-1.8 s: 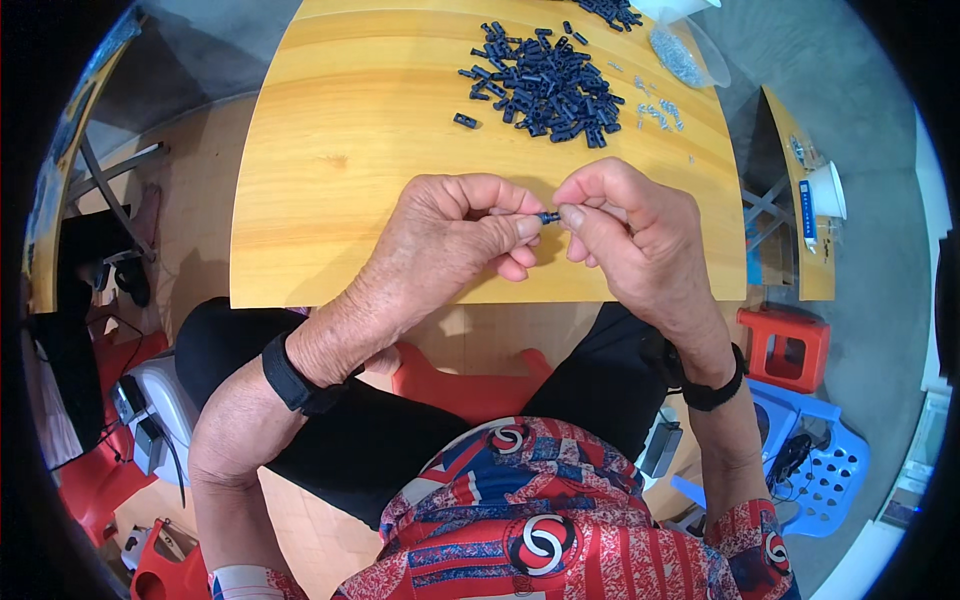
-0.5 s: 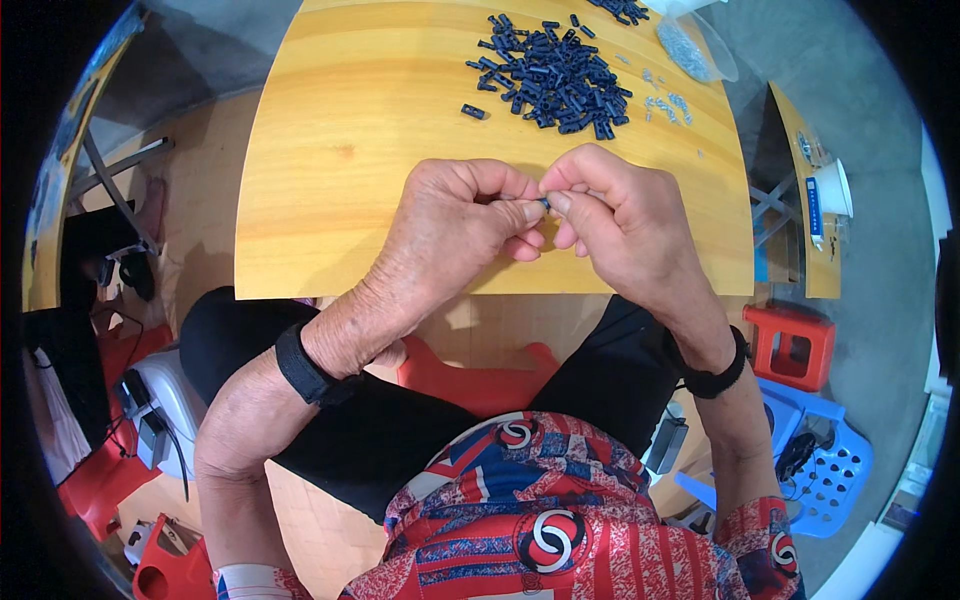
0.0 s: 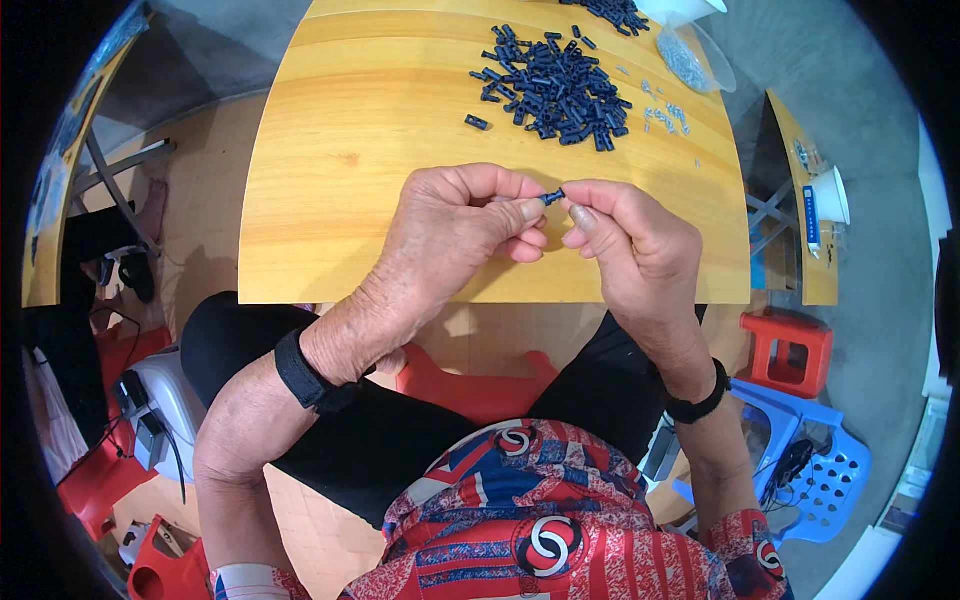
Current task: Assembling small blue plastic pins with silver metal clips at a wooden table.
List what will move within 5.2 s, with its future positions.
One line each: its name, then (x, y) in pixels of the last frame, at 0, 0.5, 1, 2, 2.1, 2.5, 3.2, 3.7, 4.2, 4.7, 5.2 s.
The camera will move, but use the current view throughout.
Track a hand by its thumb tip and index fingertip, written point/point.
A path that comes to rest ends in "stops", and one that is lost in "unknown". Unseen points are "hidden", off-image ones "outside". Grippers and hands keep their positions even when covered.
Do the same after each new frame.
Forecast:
dark blue plastic pin housing: (546, 199) (545, 197) (550, 203) (553, 209) (553, 210) (551, 213) (555, 203) (560, 213) (562, 209) (563, 207) (556, 236)
small dark blue plastic pin: (558, 195) (554, 194) (561, 200) (562, 202) (561, 204) (557, 210) (561, 195) (570, 196) (567, 200) (570, 201) (559, 228)
left hand: (537, 199)/(543, 198) (539, 203)/(547, 201) (540, 202)/(548, 198) (541, 203)/(552, 205) (540, 203)/(551, 205) (544, 209)/(553, 213) (546, 199)/(553, 205) (544, 196)/(558, 207) (552, 213)/(566, 224) (553, 213)/(563, 225) (552, 238)/(555, 262)
right hand: (585, 209)/(575, 194) (574, 219)/(568, 202) (571, 210)/(575, 201) (585, 216)/(579, 196) (585, 215)/(580, 201) (574, 212)/(583, 212) (571, 232)/(580, 186) (558, 230)/(573, 191) (561, 234)/(569, 195) (559, 236)/(579, 192) (560, 254)/(587, 248)

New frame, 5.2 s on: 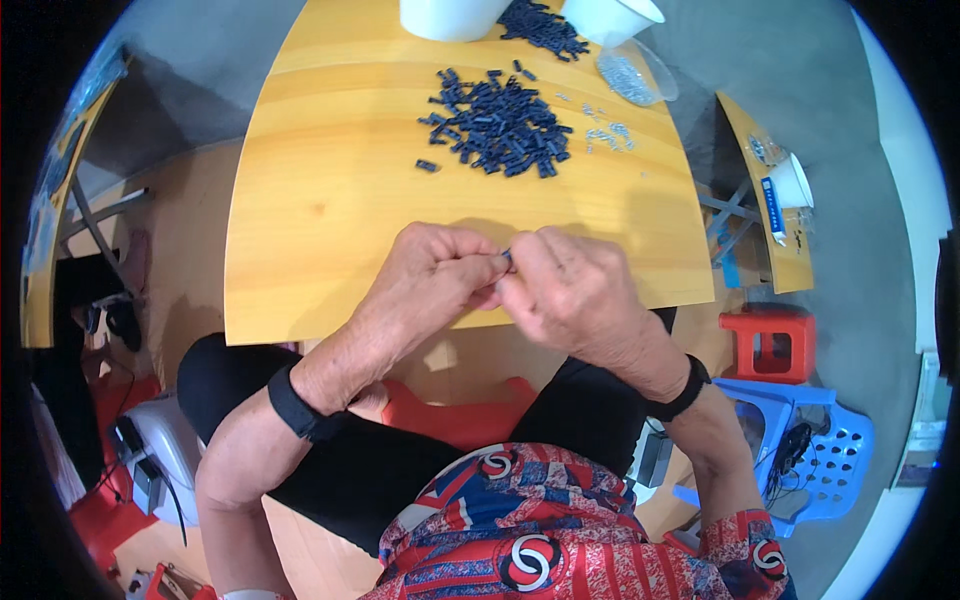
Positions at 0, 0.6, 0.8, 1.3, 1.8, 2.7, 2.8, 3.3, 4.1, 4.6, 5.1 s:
dark blue plastic pin housing: (507, 261) (660, 262) (688, 263) (730, 265) hidden hidden hidden hidden hidden hidden hidden
small dark blue plastic pin: (509, 253) (663, 258) (690, 259) (733, 263) hidden hidden hidden hidden hidden hidden hidden
dark blue plastic pin housing: (562, 154) (562, 154) (562, 154) (562, 154) (562, 154) (562, 157) (565, 154) (523, 221) (528, 229) (532, 234) (530, 223)
tiny silver metal clip: (642, 172) (642, 172) (642, 172) (642, 172) (642, 172) (642, 172) (642, 172) (642, 172) (642, 172) (643, 177) (600, 188)
left hand: (502, 264)/(508, 285) (502, 276)/(516, 284) (511, 268)/(523, 278) (494, 222)/(500, 222) (485, 233)/(494, 232) (504, 241)/(512, 239) (507, 232)/(513, 234) (513, 212)/(520, 219) (518, 231)/(524, 232) (525, 237)/(528, 238) (523, 228)/(527, 228)
right hand: (512, 277)/(536, 269) (504, 296)/(524, 287) (527, 289)/(547, 279) (734, 268)/(729, 262) (686, 251)/(687, 247) (578, 162)/(582, 158) (578, 171)/(584, 165) (540, 232)/(549, 219) (560, 240)/(547, 221) (652, 177)/(655, 175) (611, 180)/(601, 181)

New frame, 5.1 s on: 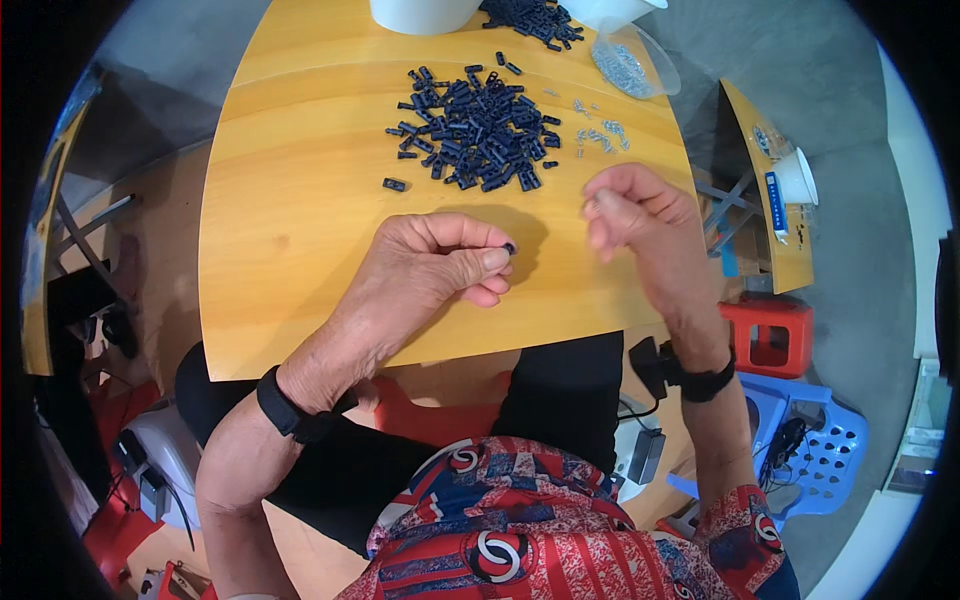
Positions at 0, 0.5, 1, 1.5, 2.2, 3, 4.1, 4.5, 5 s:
tiny silver metal clip: (591, 201) (510, 232) (507, 239) (514, 243) (503, 248) (501, 249) (501, 254) (504, 254) (504, 244)
small dark blue plastic pin: (550, 165) (550, 165) (550, 165) (550, 165) (550, 165) (550, 165) (550, 165) (550, 165) (551, 190)
right hand: (603, 195)/(592, 195) (517, 226)/(513, 223) (517, 229)/(513, 229) (525, 229)/(516, 230) (514, 239)/(525, 234) (524, 255)/(521, 239) (603, 172)/(599, 174) (572, 166)/(569, 152) (570, 172)/(572, 169)

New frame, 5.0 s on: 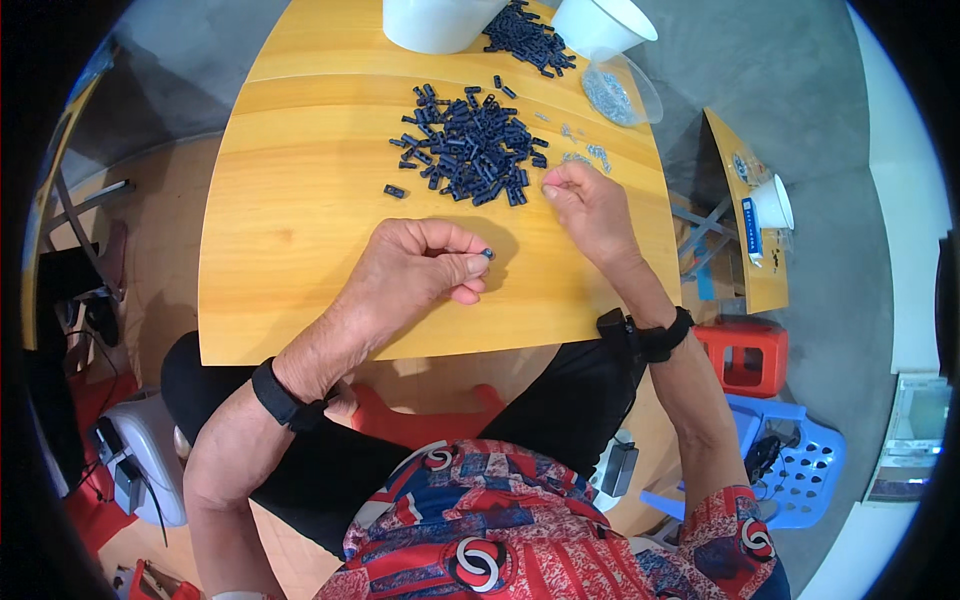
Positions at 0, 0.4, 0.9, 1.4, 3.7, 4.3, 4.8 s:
small dark blue plastic pin: (535, 206) (533, 225) (537, 217) (542, 224) (494, 250) (494, 247) (500, 244)
right hand: (552, 190)/(553, 188) (539, 223)/(529, 213) (546, 216)/(540, 206) (551, 221)/(542, 211) (503, 255)/(494, 238) (497, 271)/(506, 243) (494, 267)/(512, 241)

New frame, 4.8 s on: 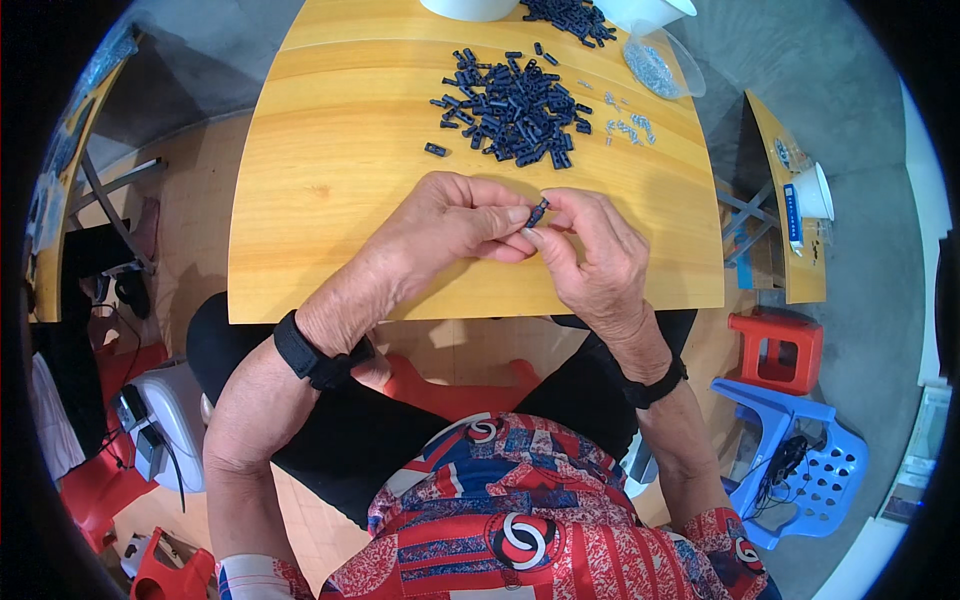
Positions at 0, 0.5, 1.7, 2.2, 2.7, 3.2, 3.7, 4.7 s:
dark blue plastic pin housing: (534, 217) (524, 204) (527, 197) (444, 210) (538, 220) (535, 223) (533, 225) hidden
small dark blue plastic pin: (545, 204) (530, 196) (534, 191) (448, 202) (545, 213) (542, 216) (539, 218) hidden
left hand: (526, 210)/(535, 215) (526, 208)/(531, 221) (524, 204)/(532, 214) (525, 210)/(534, 220) (528, 228)/(533, 240) (528, 230)/(535, 251) (529, 229)/(537, 250) (527, 259)/(537, 273)
right hand: (538, 229)/(557, 202) (664, 309)/(712, 216) unknown

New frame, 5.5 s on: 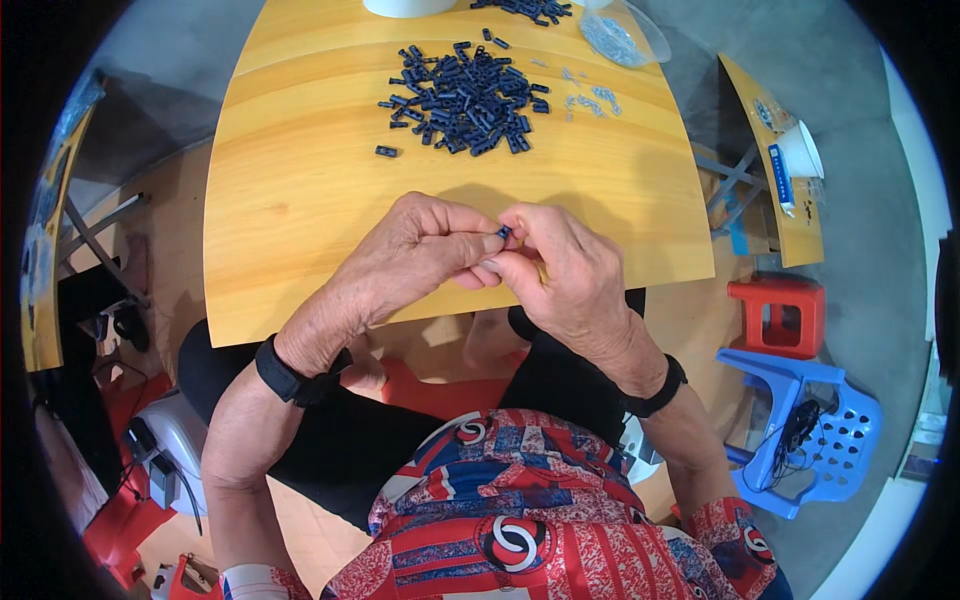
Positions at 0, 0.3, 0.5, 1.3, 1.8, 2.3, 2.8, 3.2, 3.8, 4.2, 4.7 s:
dark blue plastic pin housing: (502, 235) (520, 231) (655, 227) hidden hidden hidden hidden hidden hidden hidden hidden
small dark blue plastic pin: (507, 229) (526, 217) (658, 216) hidden hidden hidden hidden hidden hidden hidden hidden
dark blue plastic pin housing: (523, 142) (523, 142) (523, 142) (523, 142) (523, 142) (523, 142) (523, 139) (504, 188) (500, 226) (498, 230) (492, 208)
tiny silver metal clip: hidden hidden hidden hidden hidden hidden hidden (569, 129) (569, 129) (570, 120) (546, 181)
left hand: (498, 237)/(506, 251) (489, 224)/(506, 237) (470, 225)/(488, 235) (480, 239)/(494, 240) (492, 249)/(506, 248) (492, 249)/(509, 250) (487, 247)/(507, 251) (487, 201)/(499, 201) (493, 226)/(504, 222) (494, 234)/(503, 227) (489, 215)/(497, 203)
right hand: (506, 250)/(516, 223) (525, 245)/(536, 218) (645, 246)/(654, 216) (718, 215)/(720, 203) (586, 110)/(587, 109) (583, 124)/(588, 120) (533, 147)/(544, 140) (525, 195)/(530, 183) (592, 143)/(596, 139) (580, 131)/(587, 130) (555, 179)/(537, 172)

